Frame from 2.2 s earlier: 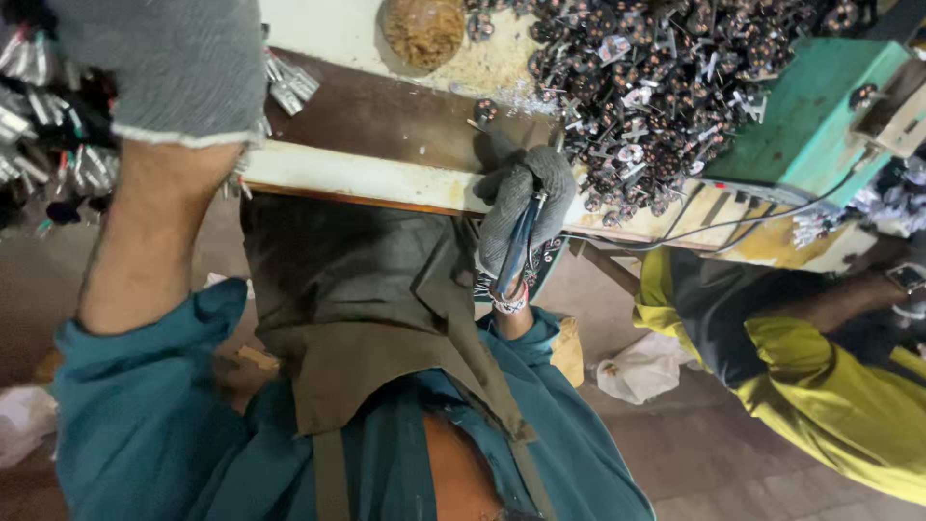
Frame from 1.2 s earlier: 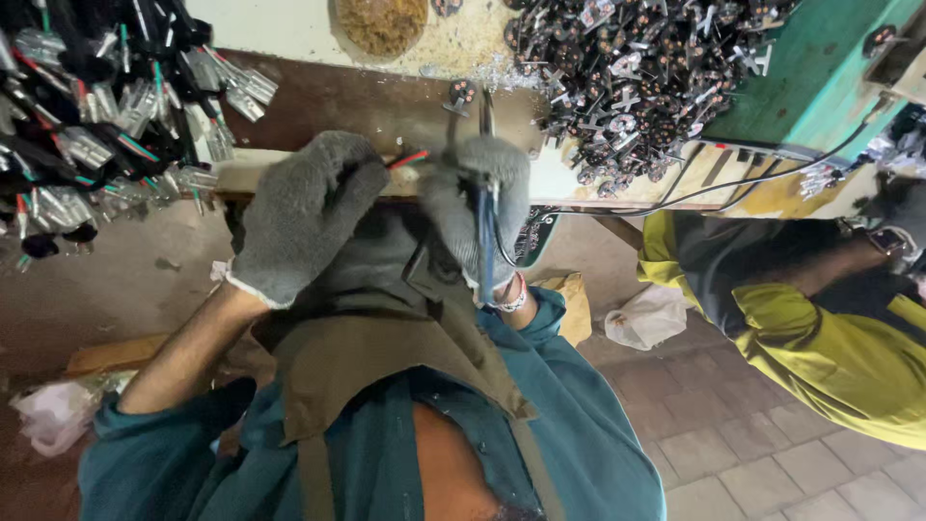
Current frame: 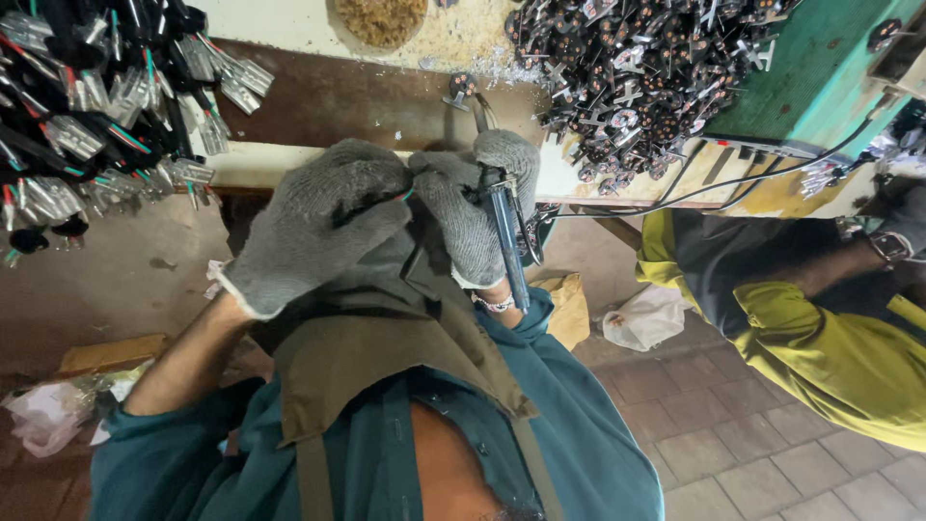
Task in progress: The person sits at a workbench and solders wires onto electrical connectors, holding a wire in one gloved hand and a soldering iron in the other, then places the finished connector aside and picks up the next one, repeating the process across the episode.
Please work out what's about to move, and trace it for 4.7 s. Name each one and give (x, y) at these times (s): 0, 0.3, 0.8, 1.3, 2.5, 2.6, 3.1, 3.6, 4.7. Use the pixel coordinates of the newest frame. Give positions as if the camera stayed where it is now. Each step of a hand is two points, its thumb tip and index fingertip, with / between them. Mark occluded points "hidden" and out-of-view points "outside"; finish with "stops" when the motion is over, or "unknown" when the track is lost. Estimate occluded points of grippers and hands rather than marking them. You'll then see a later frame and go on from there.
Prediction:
blue-handled soldering iron: (501, 205) (460, 217) (506, 195) (519, 188) (504, 190) (505, 192) (502, 193) (493, 186) (476, 205)
black cable with red and green wires: (407, 195) (393, 162) (414, 173) (404, 177) (415, 166) (414, 165) (377, 171) (284, 91) (408, 122)
small round black connector with metal tab: (462, 87) (462, 87) (462, 87) (462, 87) (462, 87) (462, 87) (462, 87) (443, 99) (415, 107)
left hand: (401, 209)/(393, 184) (388, 177)/(384, 165) (415, 187)/(411, 176) (416, 186)/(413, 170) (412, 171)/(401, 166) (416, 175)/(403, 171) (411, 156)/(400, 153) (328, 83)/(312, 88) (411, 131)/(396, 128)
right hand: (423, 183)/(420, 168) (405, 189)/(439, 154) (447, 164)/(497, 145) (449, 161)/(504, 131) (435, 182)/(484, 144) (443, 175)/(481, 150) (445, 161)/(495, 143) (447, 134)/(490, 123) (445, 189)/(456, 166)

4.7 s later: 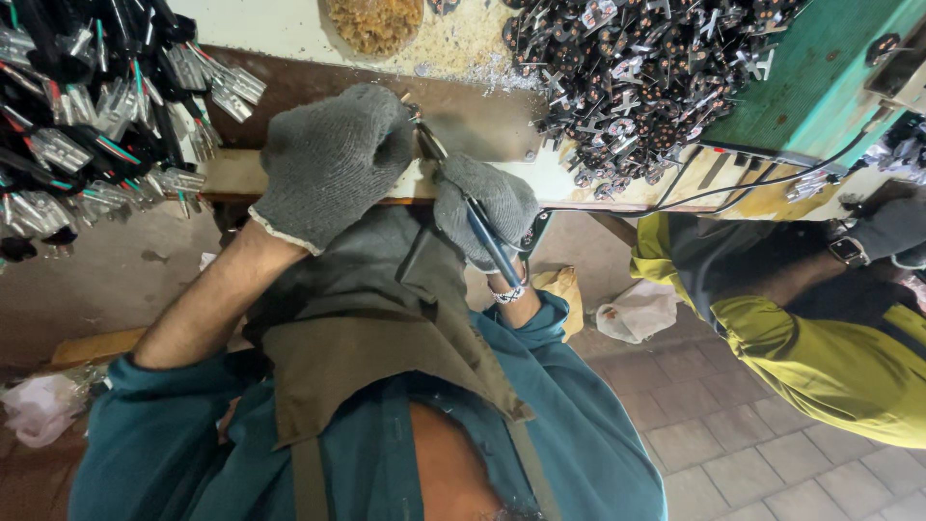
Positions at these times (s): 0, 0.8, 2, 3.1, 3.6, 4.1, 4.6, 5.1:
blue-handled soldering iron: (472, 207) (470, 207) (521, 166) (484, 192) (465, 199) (481, 188) (481, 182) (489, 200)
black cable with red and green wires: (404, 124) hidden hidden (383, 125) (393, 142) (404, 144) (395, 133) (422, 136)
small round black connector with metal tab: (411, 111) hidden hidden (396, 119) (400, 137) (418, 129) (407, 117) (432, 129)
left hand: (407, 134)/(391, 130) (411, 136)/(397, 124) (404, 123)/(394, 118) (390, 129)/(380, 133) (388, 148)/(377, 157) (396, 158)/(388, 157) (390, 154)/(384, 142) (418, 149)/(415, 153)
right hand: (441, 190)/(452, 168) (441, 191)/(455, 173) (491, 153)/(486, 132) (443, 160)/(460, 141) (402, 181)/(431, 154) (418, 168)/(484, 133) (417, 161)/(459, 118) (460, 163)/(490, 151)

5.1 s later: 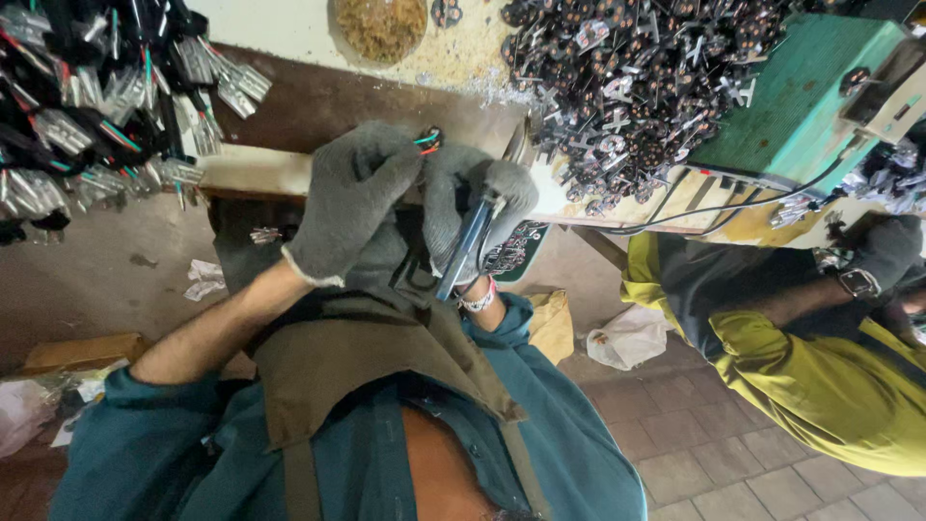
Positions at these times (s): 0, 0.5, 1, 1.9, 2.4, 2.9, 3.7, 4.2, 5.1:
blue-handled soldering iron: (483, 214) (485, 218) (445, 198) (450, 191) (468, 234) (452, 234) (452, 229) (448, 233) (516, 226)
black cable with red and green wires: (421, 148) (272, 50) (401, 162) (397, 138) (392, 135) (400, 140) stops
small round black connector with metal tab: (431, 137) outside (403, 142) stops
left hand: (417, 157)/(414, 162) (301, 64)/(307, 57) (372, 179)/(366, 163) (385, 139)/(375, 136) (394, 141)/(376, 146) (398, 154)/(387, 143) (395, 159)/(387, 140) (395, 173)/(392, 143) (390, 156)/(394, 138)
right hand: (456, 177)/(486, 167) (444, 172)/(490, 165) (408, 165)/(431, 149) (399, 162)/(432, 139) (449, 200)/(451, 174) (429, 211)/(434, 196) (427, 203)/(440, 190) (418, 211)/(428, 194) (451, 174)/(470, 154)

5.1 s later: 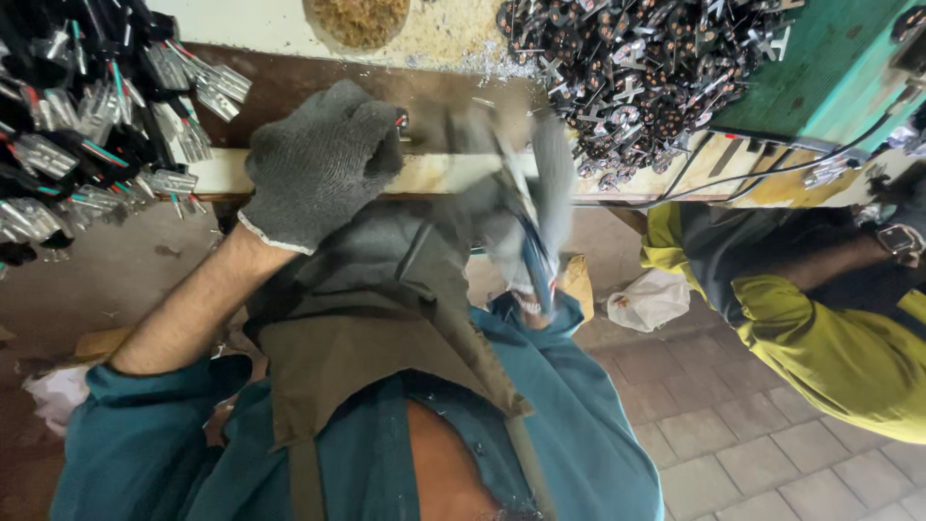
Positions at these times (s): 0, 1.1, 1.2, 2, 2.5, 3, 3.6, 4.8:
blue-handled soldering iron: (522, 210) (478, 159) (487, 159) (491, 187) (468, 227) (481, 245) (486, 194) (541, 228)
black cable with red and green wires: (396, 124) (375, 114) (377, 114) (406, 127) (340, 142) hidden hidden hidden
small round black connector with metal tab: (401, 119) (381, 108) (383, 109) (411, 119) (399, 129) hidden hidden hidden
left hand: (388, 141)/(390, 122) (372, 123)/(355, 122) (363, 122)/(363, 114) (400, 144)/(387, 132) (333, 156)/(321, 137) (540, 175)/(530, 142) (116, 50)/(99, 49) (398, 193)/(388, 178)
right hand: (452, 158)/(470, 137) (433, 118)/(465, 95) (430, 135)/(475, 109) (470, 172)/(476, 160) (449, 161)/(441, 147) (469, 164)/(461, 161) (460, 154)/(473, 144) (482, 182)/(470, 161)

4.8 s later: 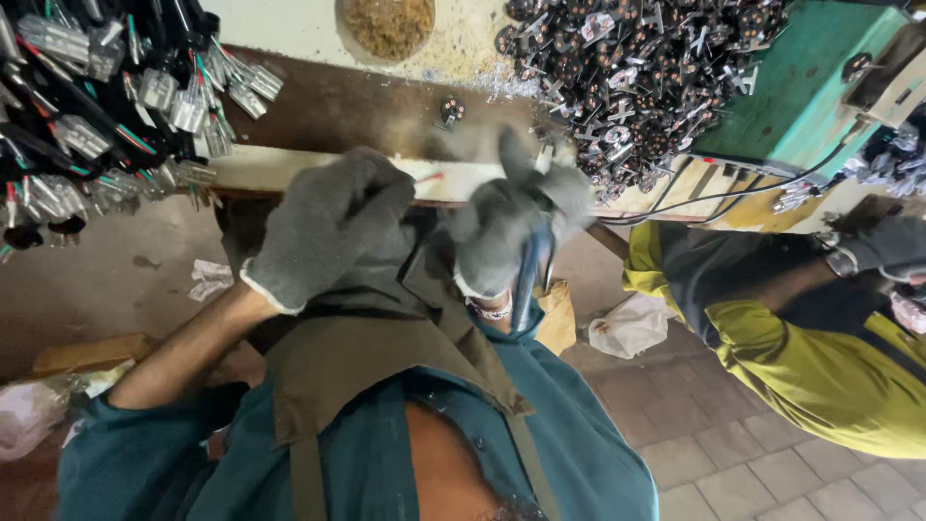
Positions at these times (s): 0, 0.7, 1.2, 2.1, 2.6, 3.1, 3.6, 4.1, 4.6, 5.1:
blue-handled soldering iron: (537, 239) (489, 208) (490, 205) (485, 219) (493, 209) (478, 208) (487, 188) (493, 212) (460, 227) (449, 231)
black cable with red and green wires: (417, 181) (393, 169) (408, 201) (406, 194) (408, 189) (407, 171) (294, 90) (403, 140) (407, 141) hidden
small round black connector with metal tab: (451, 109) (451, 109) (451, 109) (451, 109) (451, 109) (451, 109) (440, 120) (415, 130) (415, 131) hidden
left hand: (404, 199)/(394, 186) (381, 175)/(370, 162) (391, 201)/(392, 188) (400, 198)/(399, 187) (399, 197)/(394, 185) (403, 178)/(394, 175) (325, 85)/(321, 82) (401, 150)/(387, 145) (405, 155)/(397, 139) (406, 154)/(401, 140)
right hand: (483, 193)/(471, 174) (421, 187)/(485, 159) (418, 195)/(473, 161) (435, 194)/(456, 192) (419, 208)/(481, 173) (431, 186)/(481, 178) (436, 153)/(481, 144) (437, 185)/(452, 170) (438, 201)/(446, 196) (429, 214)/(434, 195)

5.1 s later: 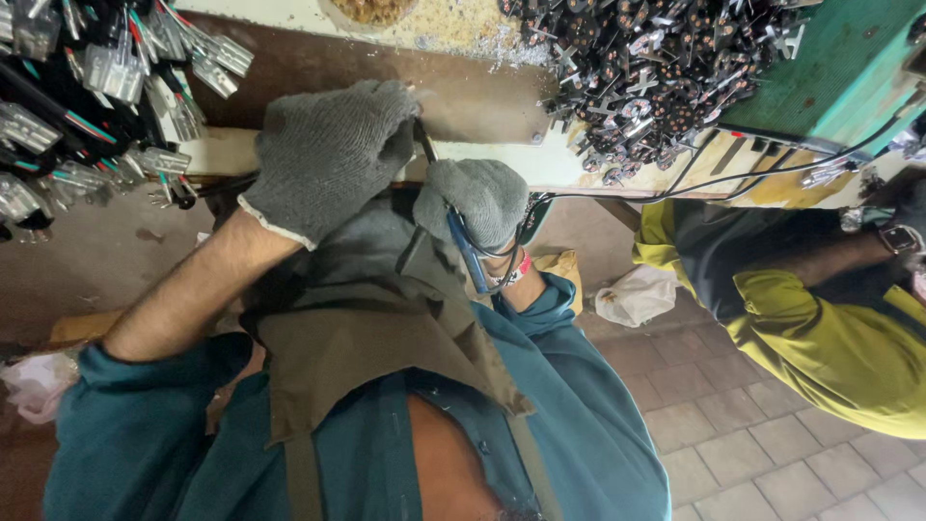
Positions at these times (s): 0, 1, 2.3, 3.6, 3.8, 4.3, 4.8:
blue-handled soldering iron: (450, 211) (441, 206) (473, 196) (489, 200) (469, 185) (457, 182) (472, 169)
black cable with red and green wires: hidden hidden (402, 108) (360, 66) outside (390, 142) (403, 128)
small round black connector with metal tab: hidden hidden (410, 102) (345, 35) (359, 64) (387, 121) (407, 110)
left hand: (401, 129)/(395, 114) (401, 128)/(391, 119) (412, 119)/(392, 114) (356, 101)/(344, 103) (282, 18)/outside (379, 160)/(374, 144) (386, 132)/(385, 114)
right hand: (429, 193)/(433, 174) (426, 193)/(425, 171) (436, 183)/(436, 146) (433, 165)/(481, 153) (422, 150)/(452, 145) (402, 156)/(429, 132) (428, 132)/(458, 110)

